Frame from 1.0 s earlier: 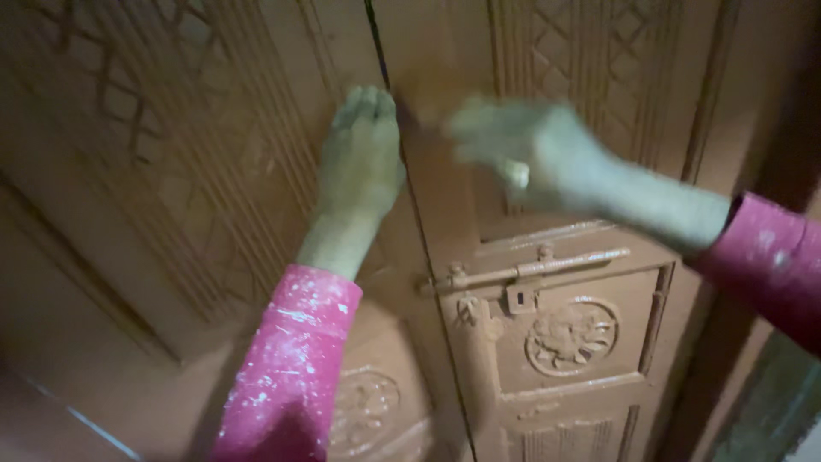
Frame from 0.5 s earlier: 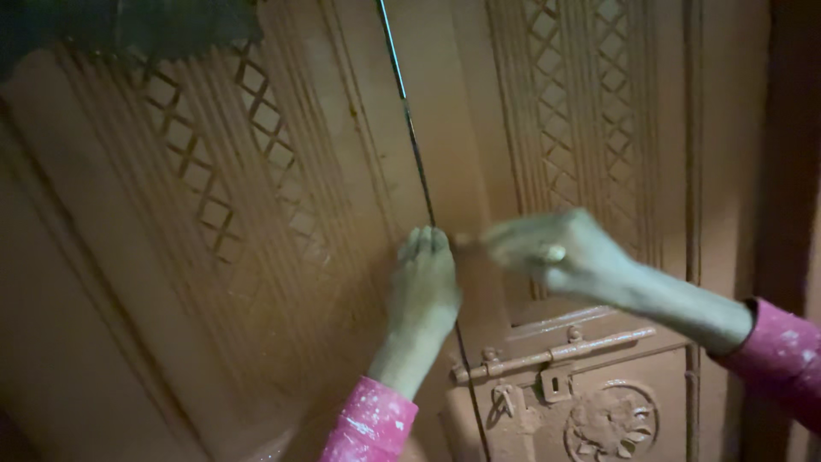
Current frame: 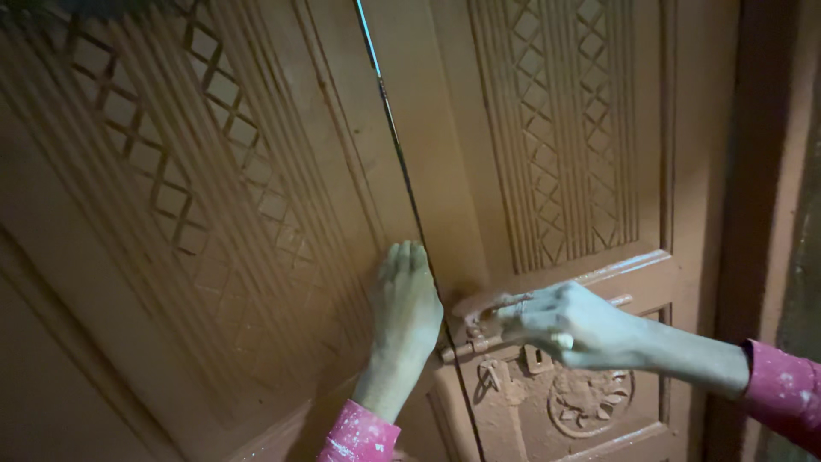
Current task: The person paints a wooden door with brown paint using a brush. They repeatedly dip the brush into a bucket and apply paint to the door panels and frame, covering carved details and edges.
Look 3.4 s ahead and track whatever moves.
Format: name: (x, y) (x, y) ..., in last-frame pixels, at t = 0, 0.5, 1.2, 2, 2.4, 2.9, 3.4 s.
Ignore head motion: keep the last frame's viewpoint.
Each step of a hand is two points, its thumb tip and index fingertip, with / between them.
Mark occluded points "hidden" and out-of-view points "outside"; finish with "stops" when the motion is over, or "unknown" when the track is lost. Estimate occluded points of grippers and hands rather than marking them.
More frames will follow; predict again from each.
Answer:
paintbrush with brown paint: (494, 314) (484, 199) (500, 220) (525, 180) (539, 329) (636, 275) (591, 307)
left hand: (422, 279)/(414, 243) (444, 296)/(430, 264) (446, 301)/(434, 267) (465, 300)/(455, 257) (476, 306)/(459, 274) (493, 337)/(468, 306) (490, 368)/(469, 342)
right hand: (537, 334)/(513, 332) (529, 249)/(514, 242) (546, 270)/(529, 261) (567, 237)/(546, 227) (585, 356)/(567, 341) (651, 326)/(650, 306) (621, 332)/(616, 319)

